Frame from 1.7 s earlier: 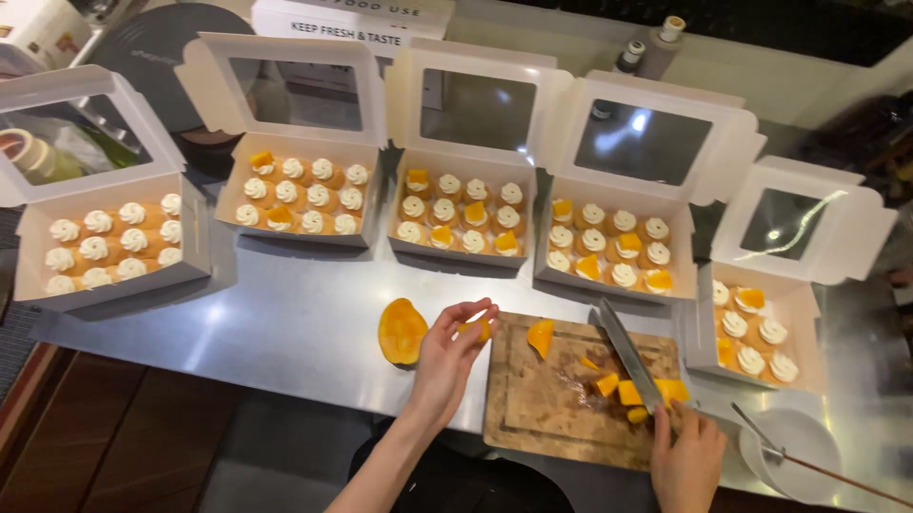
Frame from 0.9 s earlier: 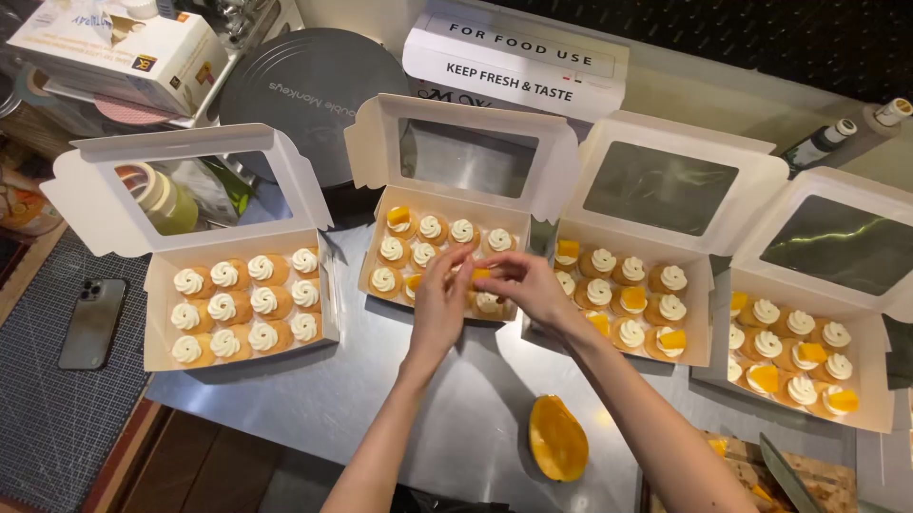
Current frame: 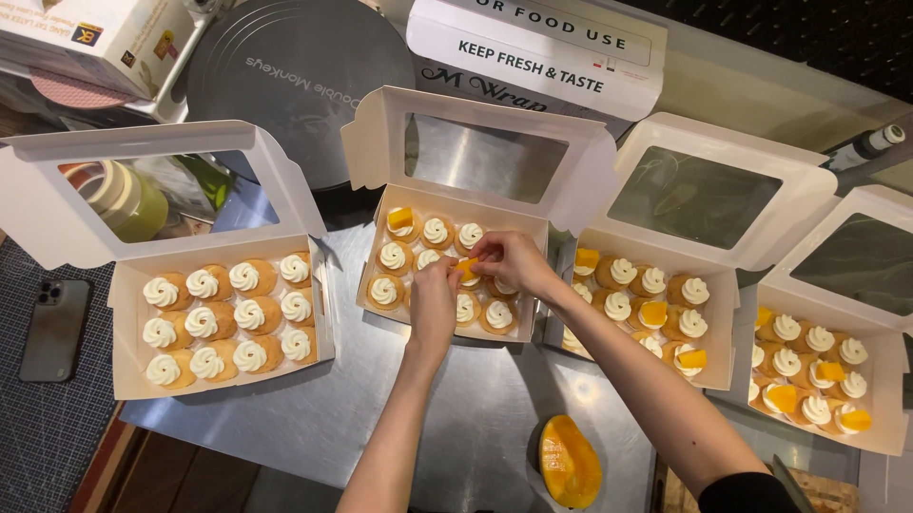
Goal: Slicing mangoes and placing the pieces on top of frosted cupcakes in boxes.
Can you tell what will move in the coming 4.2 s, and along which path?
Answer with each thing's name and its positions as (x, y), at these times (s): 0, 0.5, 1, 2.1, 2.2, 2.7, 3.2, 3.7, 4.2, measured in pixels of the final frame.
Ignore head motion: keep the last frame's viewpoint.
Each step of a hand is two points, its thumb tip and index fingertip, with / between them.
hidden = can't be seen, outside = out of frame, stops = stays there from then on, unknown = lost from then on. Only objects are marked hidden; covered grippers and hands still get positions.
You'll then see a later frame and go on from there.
large black-handled knife: (793, 486) (793, 486) outside outside outside outside outside outside outside
mango half: (569, 460) (569, 460) (578, 456) (587, 477) stops
mango wedge: (729, 478) (729, 478) (729, 478) outside outside outside outside outside outside
left hand: (459, 270)/(459, 264) (458, 308)/(453, 284) (623, 490)/(580, 412) outside outside outside outside/(771, 511) outside outside
right hand: (471, 273)/(470, 256) (675, 323)/(661, 310) outside outside outside outside outside outside outside

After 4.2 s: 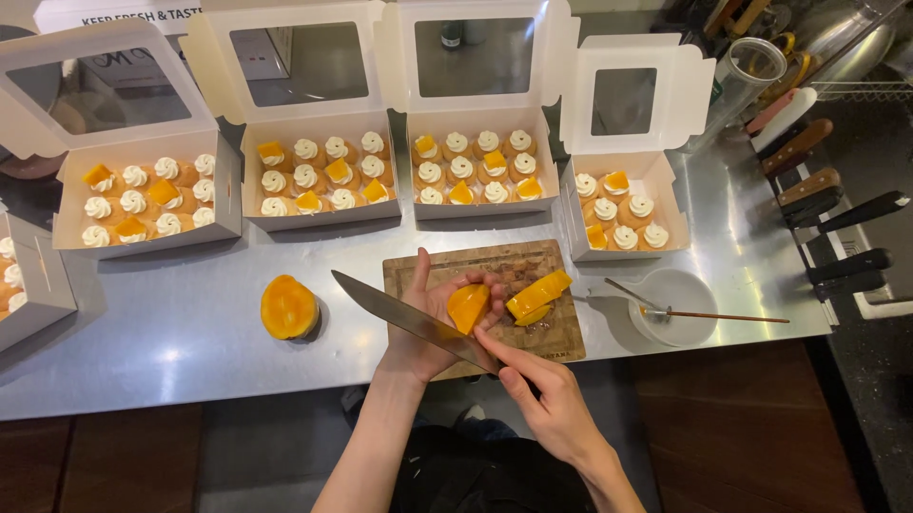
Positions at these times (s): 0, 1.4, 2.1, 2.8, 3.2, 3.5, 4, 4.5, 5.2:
large black-handled knife: (435, 332) (442, 320) (484, 261) (446, 306) (456, 318) stops
long wooden-handled glaze brush: (715, 316) (715, 316) (715, 316) (715, 316) (715, 316) (705, 317) (739, 319) (709, 322) (742, 338)
mango wedge: (466, 306) (487, 327) (505, 305) (410, 326) (456, 320) (535, 319) (577, 332) (568, 339) (513, 327)
left hand: (422, 247)/(479, 280) (418, 296)/(473, 308) (454, 282)/(462, 265) (413, 329)/(418, 317) (458, 325)/(461, 309) (532, 324)/(538, 311) (579, 341)/(582, 319) (572, 352)/(576, 325) (510, 330)/(519, 300)
right hand: (501, 370)/(479, 334) (506, 366)/(506, 332) (521, 326)/(515, 286) (478, 352)/(470, 324) (511, 350)/(519, 326) (759, 314)/(757, 317) (814, 319)/(783, 322) (775, 310)/(740, 315) (800, 335)/(776, 343)

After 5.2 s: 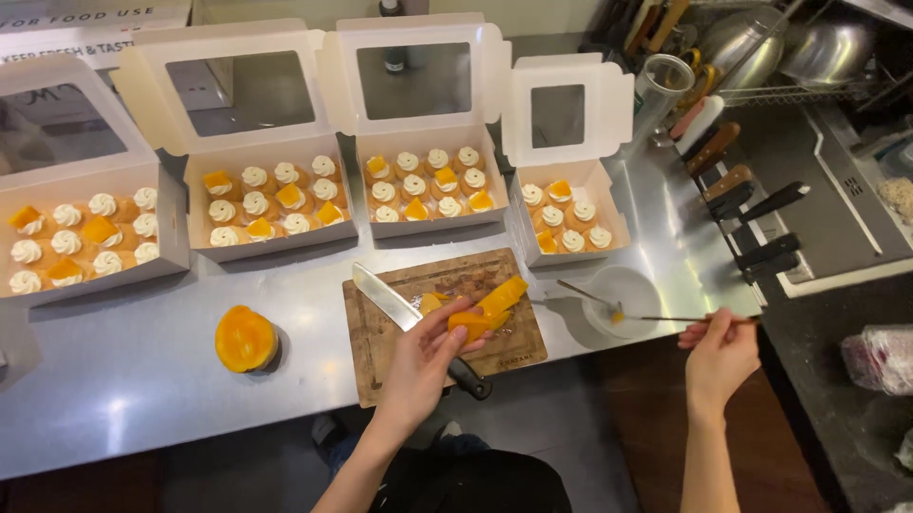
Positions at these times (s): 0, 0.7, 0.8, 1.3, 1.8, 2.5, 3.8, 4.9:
large black-handled knife: (418, 328) (418, 328) hidden hidden hidden hidden (542, 337) (473, 326)
mango wedge: (468, 325) (213, 282) (163, 279) (130, 228) (185, 250) (159, 252) (163, 263) (163, 263)
bunch of mango peel scraps: (501, 299) (501, 299) (501, 299) (501, 299) (501, 299) (501, 299) (501, 299) (467, 287)
left hand: (467, 329)/(473, 300) (164, 298)/(158, 264) (106, 293)/(99, 260) (78, 232)/(71, 216) (133, 254)/(130, 248) (117, 250)/(111, 243) (452, 310)/(421, 282) (477, 288)/(473, 265)
right hand: (728, 310)/(710, 320) (154, 293)/(144, 273) (95, 284)/(83, 266) (86, 232)/(75, 218) (155, 253)/(154, 240) (113, 230)/(102, 213) (536, 395)/(523, 392) (471, 374)/(480, 346)

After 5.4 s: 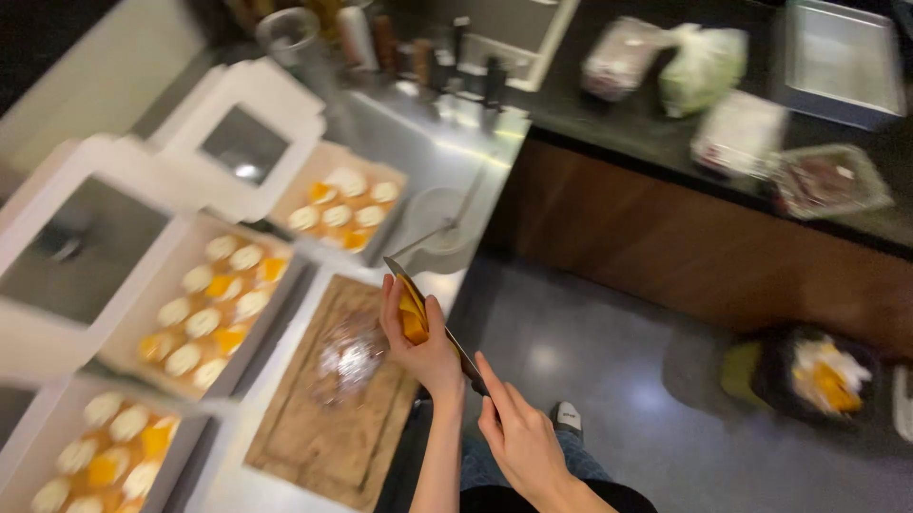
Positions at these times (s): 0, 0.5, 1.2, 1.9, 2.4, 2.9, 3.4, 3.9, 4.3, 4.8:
large black-handled knife: (445, 333) outside outside (370, 489) outside outside outside outside (350, 481) (357, 438)
bunch of mango peel scraps: (411, 313) outside outside hidden hidden hidden hidden hidden hidden hidden
left hand: (431, 303)/(404, 285) outside (759, 300)/(752, 293) outside outside/(282, 505) outside/(277, 472) outside/(242, 472) outside/(232, 486) outside/(231, 499) outside/(230, 481)
right hand: (489, 405)/(483, 355) outside outside (440, 501)/(468, 507) outside (380, 485)/(321, 482) (374, 494)/(310, 487) (379, 464)/(307, 460) (395, 437)/(327, 429) (398, 412)/(330, 405)

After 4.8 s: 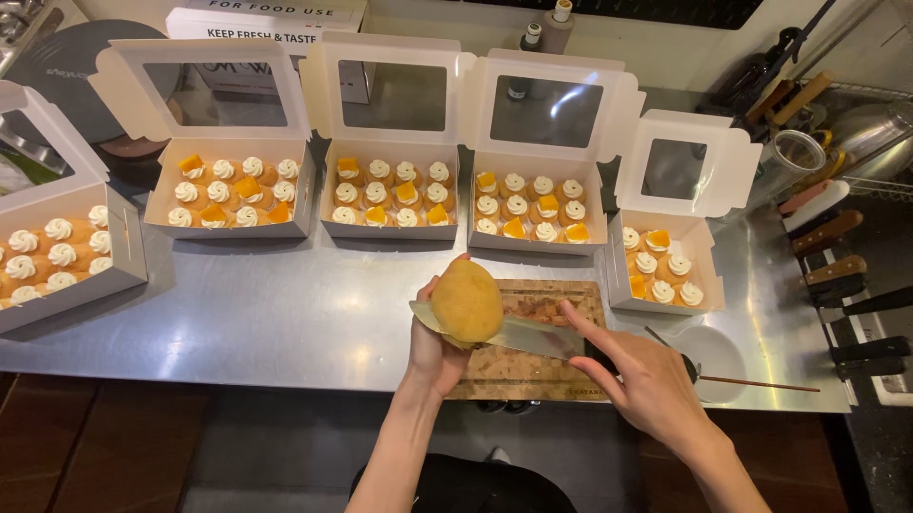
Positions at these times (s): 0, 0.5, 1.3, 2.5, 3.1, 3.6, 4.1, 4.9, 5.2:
large black-handled knife: (539, 338) (538, 330) (526, 314) (522, 304) (543, 319) (542, 310) (480, 274) outside outside
mango half: (466, 301) (484, 299) (464, 288) (471, 307) (479, 335) (475, 326) (485, 325) (531, 333) (531, 333)
large piece of mango skin: hidden hidden hidden hidden hidden hidden hidden (519, 297) outside
left hand: (433, 280)/(463, 257) (450, 278)/(482, 250) (419, 266)/(462, 234) (429, 270)/(486, 245) (435, 310)/(470, 302) (439, 373)/(532, 350) (456, 371)/(533, 360) (533, 332)/(488, 293) outside
right hand: (570, 364)/(562, 305) (569, 355)/(556, 301) (550, 340)/(541, 284) (552, 329)/(541, 277) (566, 352)/(565, 295) (569, 345)/(581, 290) (551, 332)/(580, 273) outside outside

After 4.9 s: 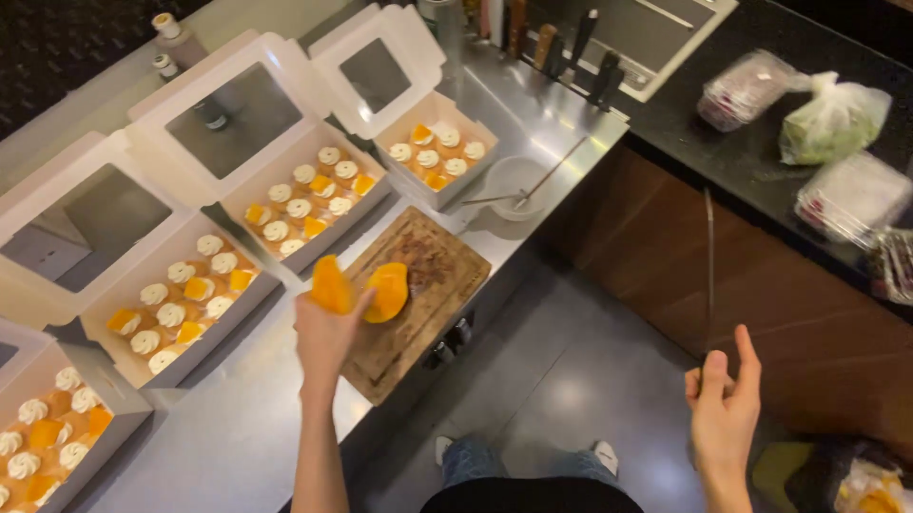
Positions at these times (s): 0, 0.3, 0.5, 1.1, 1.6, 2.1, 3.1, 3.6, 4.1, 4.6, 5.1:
large black-handled knife: (710, 299) outside outside outside (584, 312) (434, 281) (385, 274) (439, 283) (425, 275) (426, 281) (375, 282)
large piece of mango skin: (331, 285) (645, 406) outside outside hidden hidden hidden hidden hidden hidden hidden
left hand: (378, 294)/(326, 301) (640, 417)/(618, 418) outside (771, 420)/(741, 398) (377, 306)/(348, 304) (413, 304)/(356, 280) (415, 299)/(365, 283) (420, 301)/(361, 284) (416, 293)/(370, 276) (414, 292)/(369, 280) (419, 300)/(368, 286)
right hand: (719, 353)/(741, 328) outside/(880, 465) outside outside (605, 341)/(595, 360) (465, 306)/(481, 315) (418, 279)/(442, 283) (475, 290)/(497, 294) (464, 279)/(482, 281) (462, 287)/(474, 276) (408, 282)/(432, 284)

